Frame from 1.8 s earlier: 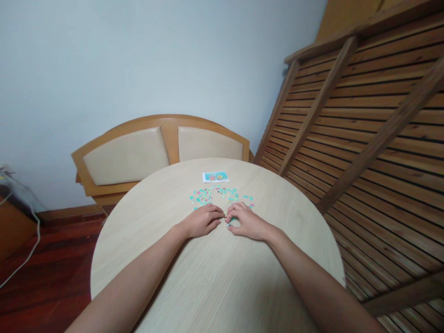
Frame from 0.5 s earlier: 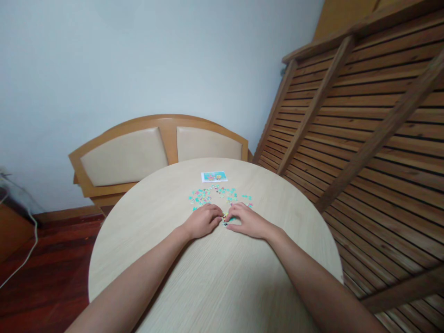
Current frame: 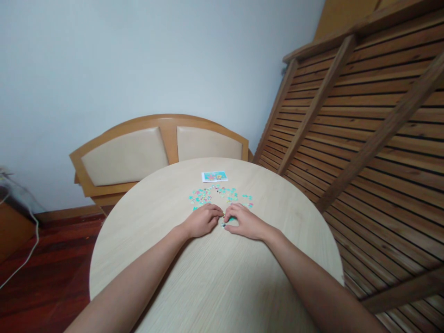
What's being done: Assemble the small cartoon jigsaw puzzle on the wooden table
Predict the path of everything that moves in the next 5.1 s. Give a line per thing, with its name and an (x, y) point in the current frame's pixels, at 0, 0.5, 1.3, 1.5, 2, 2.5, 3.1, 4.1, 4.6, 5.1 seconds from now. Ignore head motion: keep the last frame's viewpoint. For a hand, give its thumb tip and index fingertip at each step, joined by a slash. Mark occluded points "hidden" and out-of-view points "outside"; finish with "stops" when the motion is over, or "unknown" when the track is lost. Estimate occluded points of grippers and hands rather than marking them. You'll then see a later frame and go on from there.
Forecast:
small yellow and dark puzzle piece: (217, 190) (217, 190) (217, 190) (217, 190) (217, 190) (217, 192) (234, 209) (238, 216) stops
left hand: (217, 218)/(225, 219) (220, 226)/(226, 218) (222, 225)/(225, 215) (223, 224)/(225, 216) (220, 220)/(223, 214) (220, 221)/(225, 215) (223, 225)/(227, 219) stops
right hand: (226, 227)/(226, 223) (233, 224)/(229, 217) (241, 215)/(239, 210) (242, 214)/(240, 212) (236, 205)/(232, 203) (221, 200)/(215, 195) (239, 211)/(232, 209) (244, 212)/(239, 211) (238, 216)/(239, 213) (241, 217)/(239, 216)

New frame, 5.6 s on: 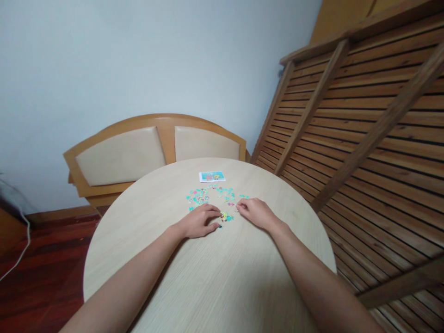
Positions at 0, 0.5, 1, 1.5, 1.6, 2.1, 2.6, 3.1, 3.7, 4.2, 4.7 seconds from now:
small yellow and dark puzzle piece: (237, 206) (229, 207) (225, 207) (223, 211) (223, 210) (223, 211) (222, 214) (222, 217) stops
left hand: (219, 225)/(224, 217) (219, 225)/(224, 218) (223, 217)/(222, 217) (220, 214)/(218, 216) (220, 214)/(218, 217) (221, 215)/(219, 219) (222, 216)/(220, 218) (221, 216)/(220, 215) (221, 220)/(225, 219) stops
right hand: (239, 207)/(238, 210) (230, 211)/(228, 213) (226, 209)/(225, 212) (225, 211)/(224, 214) (225, 211)/(224, 214) (225, 212)/(223, 216) (224, 213)/(223, 219) (225, 218)/(225, 219) (225, 229)/(226, 222) stops

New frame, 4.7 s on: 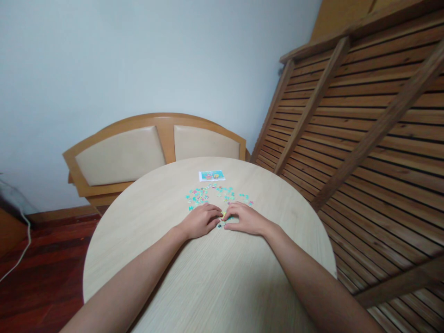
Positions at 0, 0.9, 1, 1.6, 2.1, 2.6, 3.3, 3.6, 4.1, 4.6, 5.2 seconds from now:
left hand: (220, 220)/(224, 220) (219, 229)/(219, 224) (219, 229)/(219, 224) (219, 227)/(221, 224) (219, 226)/(221, 225) (219, 226)/(222, 226) (219, 223)/(222, 223) stops
right hand: (224, 229)/(224, 222) (228, 225)/(223, 222) (228, 225)/(223, 223) (227, 225)/(223, 223) (227, 226)/(223, 223) (227, 223)/(224, 222) (233, 210)/(227, 205) (232, 210)/(227, 206) (233, 206)/(229, 205) (220, 197)/(215, 193) (220, 200)/(214, 193)

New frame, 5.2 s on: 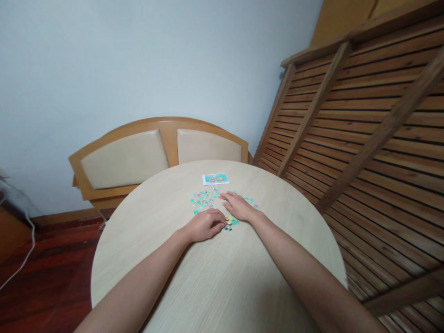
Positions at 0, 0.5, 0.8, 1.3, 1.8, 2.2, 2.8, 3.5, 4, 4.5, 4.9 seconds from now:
small turquoise puzzle piece: (221, 197) (223, 209) (226, 216) stops
left hand: (225, 225)/(227, 227) (216, 217)/(221, 215) (218, 218)/(218, 220) (219, 219)/(222, 215) (219, 221)/(222, 217) (221, 223)/(223, 217) (224, 224)/(225, 219) (223, 223)/(224, 219) (222, 221)/(222, 219) stops
right hand: (225, 203)/(219, 197) (227, 224)/(222, 210) (229, 226)/(225, 216) (228, 226)/(224, 216) (227, 226)/(225, 219) stops

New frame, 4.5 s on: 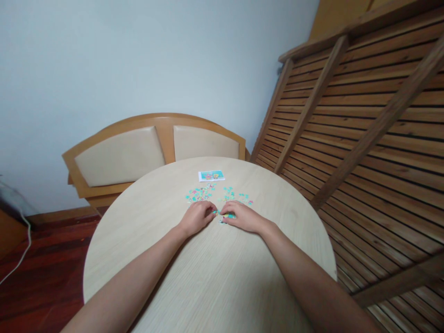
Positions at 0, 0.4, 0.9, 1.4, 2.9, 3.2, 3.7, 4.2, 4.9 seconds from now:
small teal and white puzzle piece: hidden hidden hidden hidden hidden (207, 210) (208, 216) (209, 217) (213, 218)
left hand: (215, 214)/(216, 212) (215, 214)/(216, 215) (217, 217)/(217, 218) (214, 216)/(216, 215) (208, 212)/(214, 204) (210, 212)/(213, 208) (206, 214)/(209, 216) (209, 217)/(210, 216) (213, 218)/(213, 217)
right hand: (221, 220)/(220, 218) (222, 221)/(219, 217) (222, 221)/(218, 218) (228, 213)/(224, 209) (231, 210)/(226, 204) (224, 217)/(220, 210) (223, 221)/(219, 213) stops

